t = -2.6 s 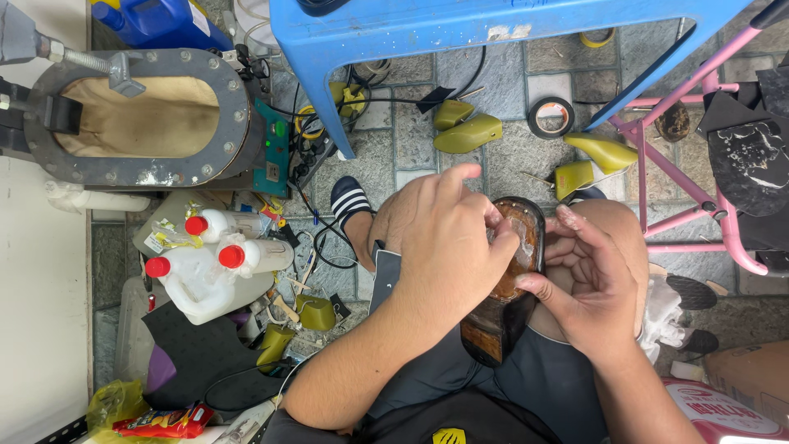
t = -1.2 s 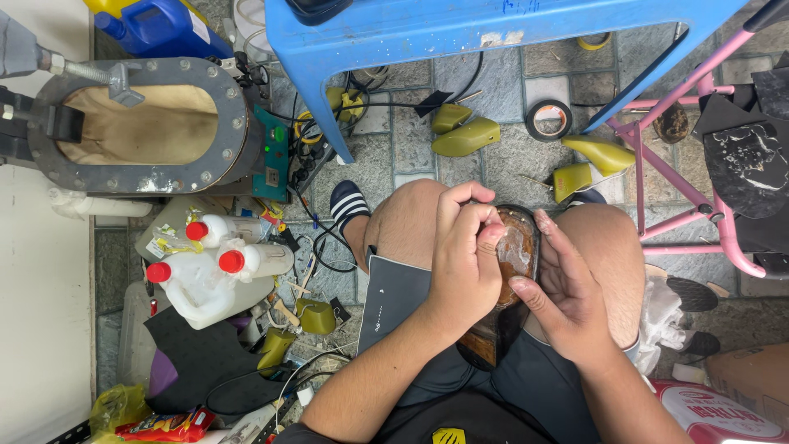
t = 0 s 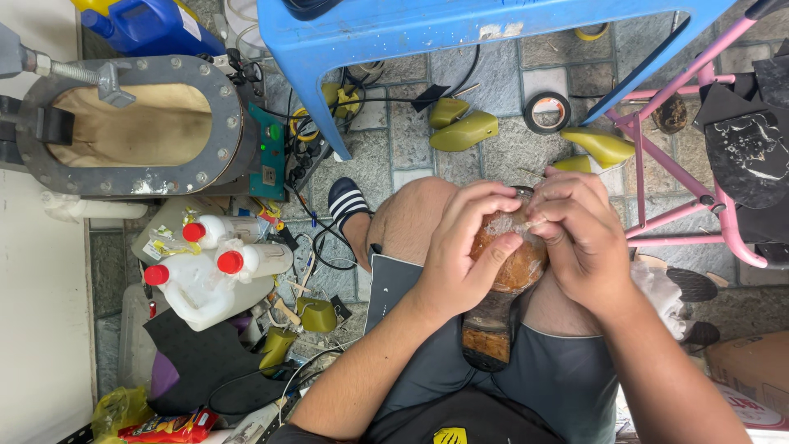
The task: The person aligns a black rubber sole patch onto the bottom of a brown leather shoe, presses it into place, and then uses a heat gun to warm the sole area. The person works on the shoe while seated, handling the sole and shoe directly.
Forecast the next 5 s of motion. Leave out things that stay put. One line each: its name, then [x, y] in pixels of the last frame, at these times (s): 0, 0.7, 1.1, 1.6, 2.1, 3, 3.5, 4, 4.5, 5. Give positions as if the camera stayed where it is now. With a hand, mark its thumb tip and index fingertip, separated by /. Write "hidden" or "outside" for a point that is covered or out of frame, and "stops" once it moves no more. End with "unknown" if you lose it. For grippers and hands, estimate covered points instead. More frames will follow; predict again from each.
black leather shoe with glossy brown sole: [499, 277] [498, 280] [495, 279] [495, 295] [504, 296] [512, 275] [534, 246] [519, 257] [535, 252] [510, 287]
left hand: [518, 237]/[510, 211] [509, 221]/[501, 218] [503, 223]/[493, 217] [481, 179]/[478, 175] [523, 233]/[539, 203] [542, 231]/[544, 214] [554, 241]/[554, 225] [528, 234]/[534, 207] [554, 213]/[565, 185] [512, 254]/[516, 226]
right hand: [527, 220]/[535, 217] [531, 204]/[544, 209] [515, 213]/[522, 201] [519, 218]/[511, 208] [562, 217]/[556, 214] [526, 299]/[567, 195] [524, 279]/[596, 202] [511, 276]/[558, 193] [551, 252]/[605, 166] [533, 291]/[568, 202]

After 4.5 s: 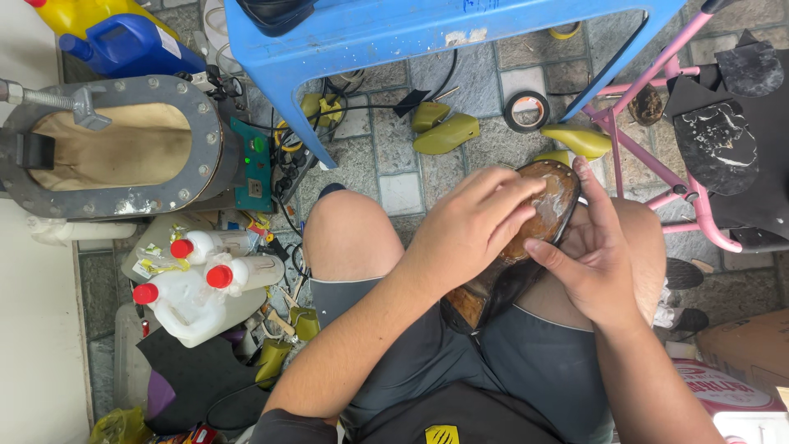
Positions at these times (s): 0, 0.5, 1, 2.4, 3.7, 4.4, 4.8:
black leather shoe with glossy brown sole: [514, 250] [491, 286] [472, 307] [494, 315] [482, 289] [471, 278] [476, 284]
left hand: [528, 211]/[536, 184] [489, 254]/[490, 226] [481, 295]/[476, 266] [512, 271]/[505, 265] [468, 235]/[466, 213] [451, 252]/[446, 237] [468, 289]/[466, 262]
right hand: [531, 250]/[577, 162] [516, 289]/[544, 200] [480, 320]/[498, 233] [552, 267]/[552, 263] [516, 296]/[532, 221] [494, 289]/[507, 226] [483, 300]/[505, 231]

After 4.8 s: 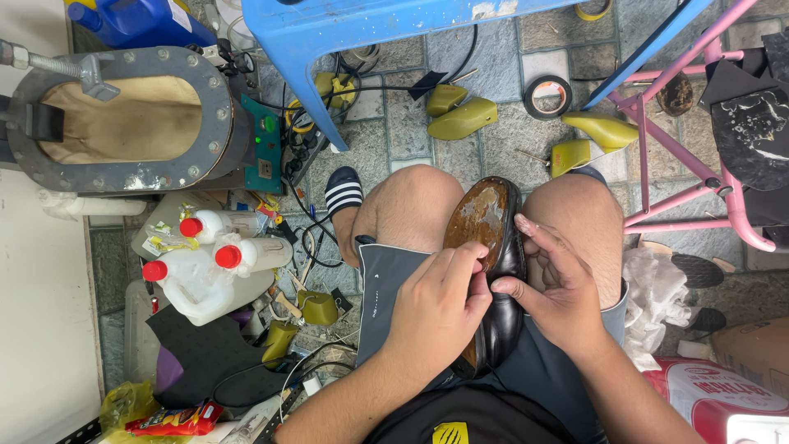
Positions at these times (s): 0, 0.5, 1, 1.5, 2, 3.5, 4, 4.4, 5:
black leather shoe with glossy brown sole: [488, 274] [489, 276] [485, 272] [482, 273] [489, 272] outside outside hidden hidden
black rubber sole patch: hidden hidden hidden hidden hidden outside outside [736, 166] [608, 132]
left hand: [480, 279]/[480, 251] [487, 278]/[474, 252] [477, 283]/[470, 267] [477, 276]/[465, 271] [439, 229]/[433, 241] [416, 195]/[417, 179] [443, 213]/[436, 192] [462, 219]/[457, 195] [388, 191]/[385, 159]
right hand: [495, 290]/[520, 221] [497, 291]/[513, 225] [504, 292]/[515, 225] [504, 290]/[514, 228] [492, 279]/[521, 214] outside outside unknown

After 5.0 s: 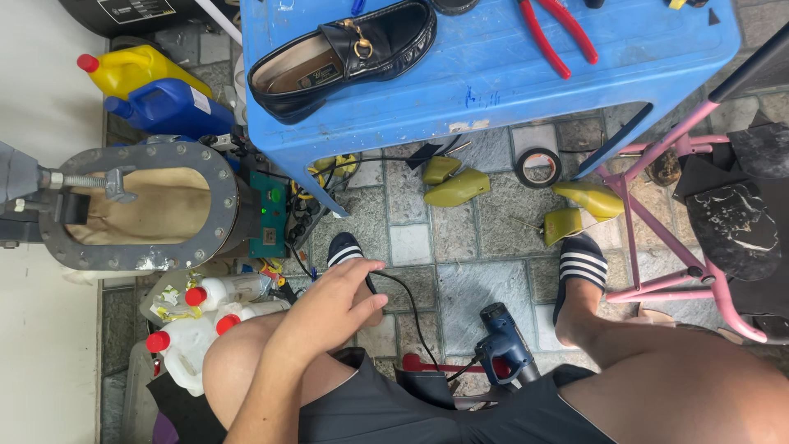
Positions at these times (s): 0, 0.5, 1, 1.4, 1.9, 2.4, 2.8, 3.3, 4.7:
black loafer with gold buckle: [343, 58] [343, 58] [343, 58] [418, 211] [471, 232] [472, 224] [465, 224] [473, 224] [473, 224]
black rubber sole patch: [600, 209] [508, 184] [507, 245] [500, 239] [500, 239] [500, 239] [500, 239] [500, 239] [515, 309]
dark blue heat gun: [507, 344] [507, 344] [507, 344] [507, 344] [507, 344] [507, 344] [495, 337] [492, 284] [328, 288]
left hand: [383, 299]/[380, 263] [339, 296]/[331, 260] [312, 129]/[277, 88] [362, 250]/[328, 224] [469, 231]/[451, 194] [464, 242]/[456, 213] [464, 236]/[441, 211] [484, 249]/[478, 250] [358, 320]/[360, 265]
right hand: [687, 271]/[729, 226] [498, 224]/[506, 186] [473, 276]/[477, 253] [432, 247]/[465, 218] [477, 255]/[493, 234] [483, 257]/[495, 240] [480, 338]/[519, 343] [498, 304]/[501, 314] [524, 317]/[534, 316]

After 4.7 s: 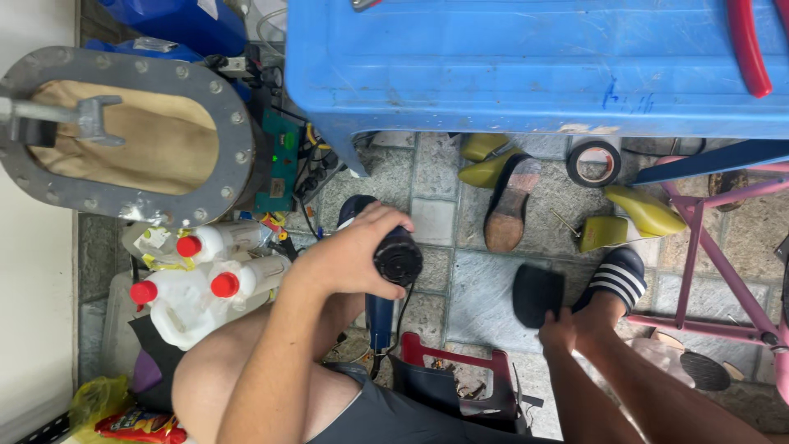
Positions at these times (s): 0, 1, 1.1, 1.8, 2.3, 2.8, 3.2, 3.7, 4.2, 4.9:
black rubber sole patch: [539, 296] [449, 225] stops
dark blue heat gun: [391, 265] [517, 317] [529, 326] [578, 288] [529, 282] [485, 242] [473, 232] [448, 251] [474, 273] [479, 255]
left hand: [398, 297]/[412, 231] [539, 350]/[539, 292] [556, 360]/[547, 286] [472, 395]/[469, 344] [473, 392]/[468, 351] [462, 381]/[462, 369] [470, 418]/[472, 393] [427, 297]/[408, 293] [414, 309]/[392, 289] [417, 309]/[396, 295]
right hand: [547, 307]/[558, 308] [492, 338]/[498, 322] [507, 331]/[511, 318] [547, 296]/[546, 299] [511, 293]/[514, 294] [479, 263]/[494, 243] [471, 246]/[494, 236] [452, 266]/[468, 269] [482, 292]/[495, 282] [484, 275]/[502, 263]

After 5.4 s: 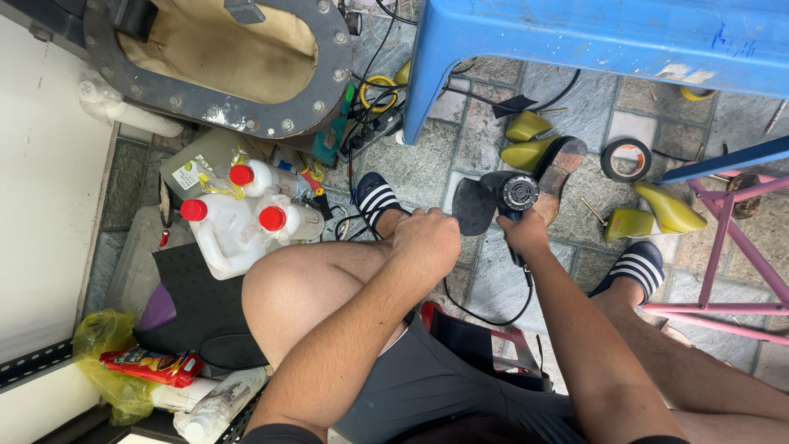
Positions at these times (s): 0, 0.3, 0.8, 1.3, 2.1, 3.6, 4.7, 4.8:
dark blue heat gun: [510, 195] [493, 200] [497, 233] [521, 210] [494, 228] [500, 234] [529, 203] [527, 200]
right hand: [499, 219]/[514, 219] [484, 225]/[496, 230] [495, 263]/[504, 262] [511, 236]/[527, 231] [489, 258]/[500, 260] [499, 264]/[511, 262] [520, 232]/[536, 232] [516, 227]/[533, 221]

